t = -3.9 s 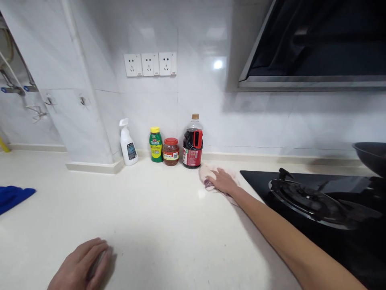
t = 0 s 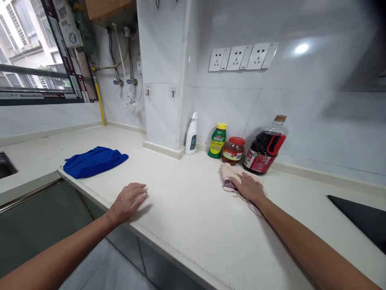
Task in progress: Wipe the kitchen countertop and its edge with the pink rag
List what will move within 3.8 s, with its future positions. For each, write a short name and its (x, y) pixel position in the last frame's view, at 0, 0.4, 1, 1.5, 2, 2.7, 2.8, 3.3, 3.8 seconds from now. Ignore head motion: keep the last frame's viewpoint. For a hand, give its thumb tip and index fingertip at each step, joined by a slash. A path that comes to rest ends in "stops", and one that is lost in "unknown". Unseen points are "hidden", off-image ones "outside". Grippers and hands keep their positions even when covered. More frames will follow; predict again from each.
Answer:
pink rag with purple band: (238, 180) (212, 193) (237, 200) (291, 225) (207, 266) outside outside outside outside
left hand: (144, 194)/(147, 194) (145, 194)/(146, 195) (146, 192)/(145, 193) (147, 192)/(146, 192) (159, 200)/(158, 197) (212, 236)/(210, 225) (213, 234)/(210, 224) (204, 219)/(201, 217) (210, 227)/(205, 223)
right hand: (232, 178)/(235, 175) (203, 193)/(208, 186) (235, 200)/(233, 192) (280, 219)/(282, 211) (202, 280)/(194, 243) outside outside/(302, 286) outside outside

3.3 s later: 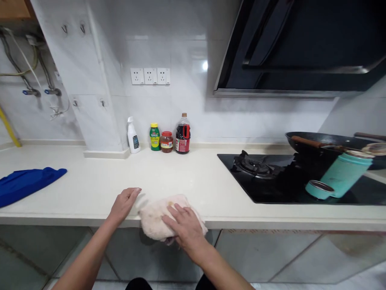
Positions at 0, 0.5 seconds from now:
pink rag with purple band: (169, 219) (262, 220)
right hand: (174, 231)/(162, 219) (264, 229)/(261, 213)

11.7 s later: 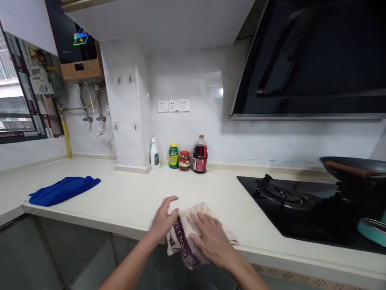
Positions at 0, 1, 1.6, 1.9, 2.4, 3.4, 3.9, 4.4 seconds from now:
pink rag with purple band: (197, 233) (222, 187) (251, 232) (266, 249) (191, 216) (234, 238) (325, 255) (385, 274)
left hand: (176, 209)/(179, 198) (145, 208)/(146, 207) (146, 207)/(146, 207) (146, 208)/(147, 206) (147, 204)/(147, 206) (145, 203)/(143, 205) unknown
right hand: (189, 235)/(188, 217) (210, 181)/(213, 178) (235, 225)/(234, 213) (253, 240)/(246, 228) (179, 214)/(179, 202) (229, 243)/(220, 239) (312, 263)/(310, 249) (362, 281)/(354, 259)

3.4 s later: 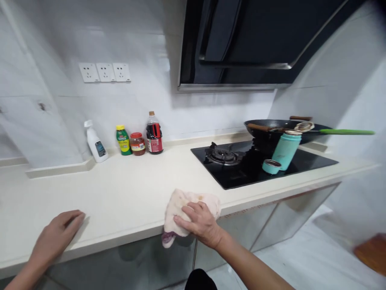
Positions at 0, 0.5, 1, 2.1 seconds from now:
pink rag with purple band: (188, 213) (247, 195) (273, 193) (141, 233)
right hand: (184, 219)/(175, 220) (241, 204)/(239, 195) (264, 202)/(260, 190) (134, 249)/(121, 238)

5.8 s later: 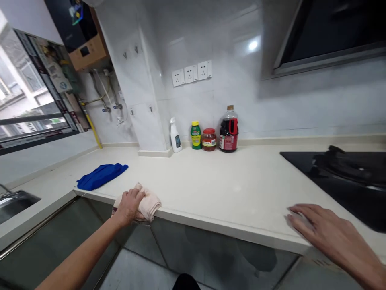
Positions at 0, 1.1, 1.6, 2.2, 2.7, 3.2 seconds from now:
pink rag with purple band: (139, 204) (240, 221) (214, 218) (278, 233) outside (347, 243)
left hand: (143, 215)/(145, 195) (280, 249)/(275, 222) (196, 189)/(196, 186) (199, 191)/(196, 189) stops
right hand: (292, 218)/(290, 212) (286, 235)/(281, 214) (211, 231)/(207, 204) (278, 236)/(267, 225) outside (353, 258)/(336, 228)

